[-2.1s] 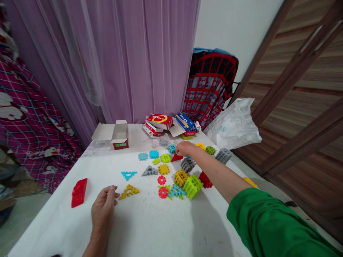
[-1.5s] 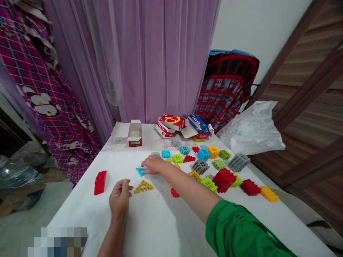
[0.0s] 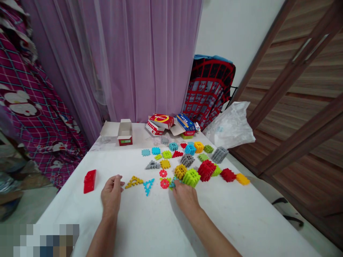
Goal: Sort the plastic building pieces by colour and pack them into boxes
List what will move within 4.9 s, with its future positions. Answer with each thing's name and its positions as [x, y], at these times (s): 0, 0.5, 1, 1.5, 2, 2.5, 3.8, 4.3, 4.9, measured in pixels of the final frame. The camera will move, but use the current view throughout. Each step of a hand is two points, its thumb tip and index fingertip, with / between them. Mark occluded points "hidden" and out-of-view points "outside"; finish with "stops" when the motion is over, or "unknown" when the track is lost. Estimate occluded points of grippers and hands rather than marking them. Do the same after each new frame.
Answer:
light blue triangle piece: [148, 186] [148, 186] [148, 186] [147, 188] [142, 156] [143, 159] hidden [147, 160] [147, 160]
light blue triangle piece: [174, 183] [162, 183] [148, 184] [148, 185] [143, 155] [143, 158] hidden [147, 159] [147, 159]
long red plastic piece: [90, 181] [90, 181] [90, 181] [90, 181] [90, 181] [90, 181] [89, 179] [94, 179] [129, 173]
left hand: [120, 175]/[121, 177] [119, 175]/[121, 177] [119, 176]/[121, 178] [119, 176]/[121, 178] [119, 175]/[121, 178] [119, 175]/[121, 178] [93, 183]/[95, 180] [99, 182]/[91, 174] [126, 177]/[120, 165]
right hand: [177, 188]/[174, 186] [166, 186]/[165, 185] [153, 187]/[151, 189] [153, 187]/[153, 189] [147, 158]/[146, 157] [148, 160]/[148, 159] [122, 164]/[115, 161] [132, 178]/[128, 177] [135, 172]/[133, 168]

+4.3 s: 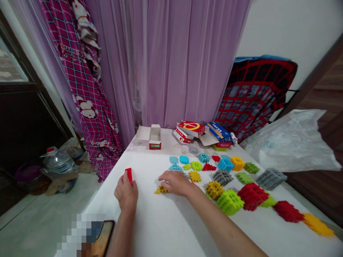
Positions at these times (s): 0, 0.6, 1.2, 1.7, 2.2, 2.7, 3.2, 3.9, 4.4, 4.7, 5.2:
long red plastic piece: [129, 176] [160, 177] [186, 146] [186, 152] stops
red flower-shaped disc: [195, 199] [195, 199] [195, 199] [195, 199] [195, 199] [195, 199] [184, 197] [178, 193] stops
lime green triangle piece: [202, 200] [202, 200] [202, 200] [202, 200] [202, 200] [196, 199] [189, 197] [187, 196] [190, 202] stops
left hand: [134, 179]/[128, 171] [157, 181]/[152, 168] [145, 176]/[137, 168] [144, 176]/[140, 169] [144, 179]/[142, 172] [145, 186]/[144, 177] [183, 211]/[186, 198] [184, 196]/[184, 192] [184, 203]/[183, 198] [176, 203]/[177, 199] [179, 206]/[181, 205]
right hand: [163, 183]/[159, 181] [166, 178]/[164, 173] [187, 149]/[188, 144] [203, 146]/[200, 146] [209, 192]/[203, 193] [196, 205]/[194, 202] [195, 204]/[192, 201] [196, 207]/[192, 199] [205, 206]/[198, 199] [196, 208]/[193, 205] [197, 207]/[193, 205]

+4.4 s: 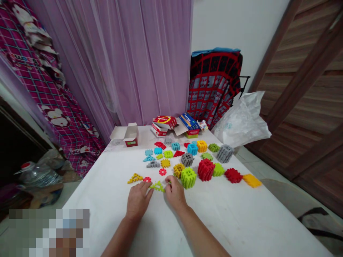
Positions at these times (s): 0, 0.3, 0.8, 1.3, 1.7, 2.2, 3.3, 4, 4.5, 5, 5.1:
yellow triangle piece: [136, 178] [136, 178] [136, 178] [136, 178] [136, 178] [136, 178] [136, 178] [136, 178] [143, 173] [147, 172] [147, 172]
lime green triangle piece: [175, 182] [175, 182] [175, 182] [171, 183] [159, 184] [157, 185] [157, 186] [161, 183] stops
left hand: [151, 188]/[152, 184] [145, 189]/[148, 186] [148, 191]/[151, 190] [148, 192]/[151, 190] [148, 192]/[151, 190] [150, 192]/[149, 191] [150, 191]/[152, 190] [132, 183]/[132, 176] [140, 176]/[140, 172] [145, 180]/[145, 176] [151, 186]/[151, 181]
right hand: [169, 186]/[164, 182] [161, 190]/[160, 188] [162, 189]/[161, 188] [174, 188]/[174, 189] [163, 182]/[163, 184] [158, 188]/[156, 178] [162, 189]/[158, 182] [164, 184]/[162, 180] [166, 182]/[161, 180] [166, 190]/[162, 192] [166, 192]/[163, 194]

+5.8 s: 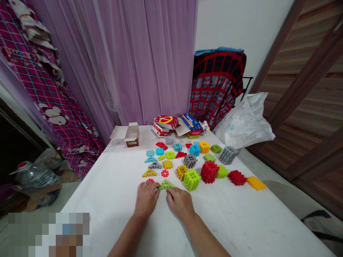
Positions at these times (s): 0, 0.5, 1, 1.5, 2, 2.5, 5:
blue cardboard box: [191, 123] [191, 123] [191, 123] [191, 123] [191, 123] [191, 123] [140, 123]
left hand: [158, 189]/[160, 187] [158, 189]/[159, 187] [156, 189]/[158, 187] [144, 184]/[144, 181] [149, 193]/[154, 191] [157, 200]/[161, 200] unknown
right hand: [170, 194]/[166, 194] [170, 192]/[166, 194] [170, 192]/[166, 194] [170, 192]/[166, 194] [168, 191]/[161, 188] [158, 203]/[152, 204] [144, 126]/[143, 126]

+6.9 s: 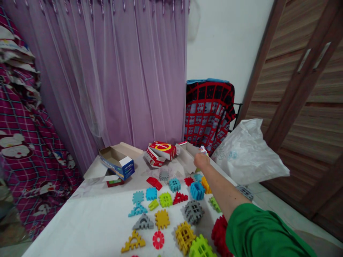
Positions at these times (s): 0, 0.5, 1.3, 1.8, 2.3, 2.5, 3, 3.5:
red and green cardboard box: hidden [195, 152] [135, 194] outside outside outside outside outside

